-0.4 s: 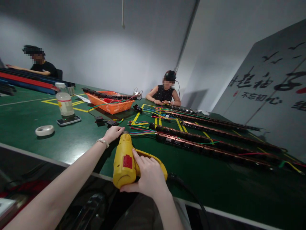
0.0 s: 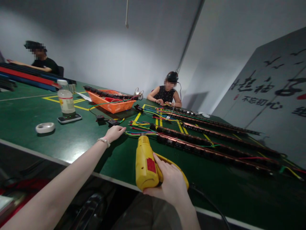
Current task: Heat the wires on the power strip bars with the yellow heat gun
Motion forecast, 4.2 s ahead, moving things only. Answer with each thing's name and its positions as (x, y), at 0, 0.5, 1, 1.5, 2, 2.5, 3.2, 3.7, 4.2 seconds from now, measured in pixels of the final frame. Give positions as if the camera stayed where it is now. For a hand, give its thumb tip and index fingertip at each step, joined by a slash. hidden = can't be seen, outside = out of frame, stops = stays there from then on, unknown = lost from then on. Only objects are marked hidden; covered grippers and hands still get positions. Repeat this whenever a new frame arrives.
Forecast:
yellow heat gun: (148, 165) (159, 165) (144, 164) (123, 163) (123, 163) (123, 163) (129, 163) (152, 165) (154, 164)
right hand: (145, 193)/(154, 154) (156, 188)/(165, 156) (136, 191)/(152, 154) (104, 198)/(124, 153) unknown

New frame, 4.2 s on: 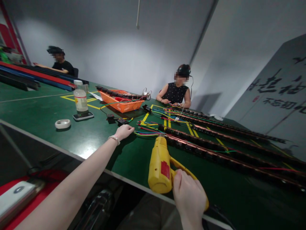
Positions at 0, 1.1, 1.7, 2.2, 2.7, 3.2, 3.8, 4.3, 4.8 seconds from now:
yellow heat gun: (162, 167) (129, 161) (154, 166) (167, 168) (150, 166) (126, 162) (141, 164) (163, 167) (153, 167)
right hand: (178, 173)/(176, 178) (145, 163)/(144, 171) (173, 171)/(171, 177) (183, 174)/(182, 178) (166, 172)/(164, 178) (143, 164)/(141, 170) (160, 167)/(158, 174) (183, 175)/(180, 180) (168, 171)/(168, 177)

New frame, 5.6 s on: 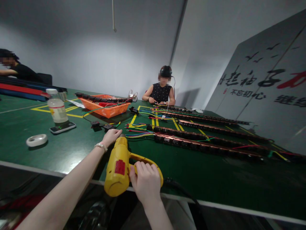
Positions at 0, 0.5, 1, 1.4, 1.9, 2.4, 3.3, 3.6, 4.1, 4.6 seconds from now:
yellow heat gun: (120, 167) (150, 165) (158, 164) (157, 163) (139, 166) (120, 169) (131, 171) (131, 171) (132, 167) (141, 167)
left hand: (123, 130)/(119, 138) (123, 131)/(117, 138) (123, 132)/(119, 139) (123, 132)/(119, 139) (124, 132)/(120, 139) (125, 132)/(122, 138) (127, 140)/(127, 141) (126, 138)/(127, 137) (128, 134)/(125, 138) (128, 135)/(125, 139)
right hand: (134, 166)/(135, 172) (165, 166)/(164, 173) (170, 169)/(169, 168) (153, 185)/(160, 152) (128, 196)/(144, 152) (105, 210)/(125, 153) (119, 214)/(134, 156) (120, 212)/(134, 155) (122, 207)/(136, 153) (134, 205)/(144, 154)

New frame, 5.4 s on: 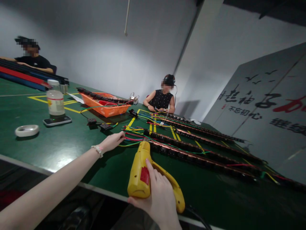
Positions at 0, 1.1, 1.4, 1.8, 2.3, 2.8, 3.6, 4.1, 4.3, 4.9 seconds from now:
yellow heat gun: (142, 172) (129, 173) (142, 172) (143, 172) (119, 171) (121, 171) (144, 169) (129, 169) (117, 169) (116, 170)
right hand: (128, 203)/(147, 160) (112, 215)/(133, 160) (128, 206)/(147, 159) (130, 201)/(149, 160) (101, 209)/(127, 157) (103, 212)/(127, 157) (133, 197)/(150, 158) (111, 199)/(136, 157) (99, 202)/(126, 156) (98, 202)/(124, 156)

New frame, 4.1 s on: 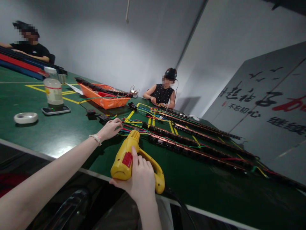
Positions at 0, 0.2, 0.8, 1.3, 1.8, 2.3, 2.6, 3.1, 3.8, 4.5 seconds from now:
yellow heat gun: (126, 157) (115, 157) (114, 157) (134, 158) (138, 157) (138, 158) (138, 158) (136, 157) (108, 152) (131, 153)
left hand: (122, 128)/(122, 129) (121, 128)/(122, 129) (121, 130)/(121, 130) (122, 129)/(121, 131) (122, 129)/(121, 131) (122, 130)/(121, 131) (118, 131)/(121, 132) (117, 126)/(119, 126) (118, 124)/(120, 125) (119, 127)/(121, 127)
right hand: (109, 183)/(134, 146) (98, 185)/(124, 145) (97, 185)/(122, 145) (124, 178)/(141, 147) (129, 177)/(145, 147) (129, 178)/(145, 147) (128, 181)/(145, 148) (125, 175)/(143, 146) (90, 180)/(117, 141) (119, 175)/(138, 143)

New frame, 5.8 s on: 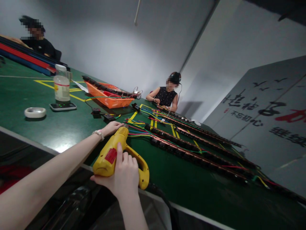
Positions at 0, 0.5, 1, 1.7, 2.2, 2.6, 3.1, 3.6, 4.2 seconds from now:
yellow heat gun: (111, 155) (113, 155) (121, 156) (132, 156) (112, 155) (111, 155) (111, 155) (125, 156) (140, 158)

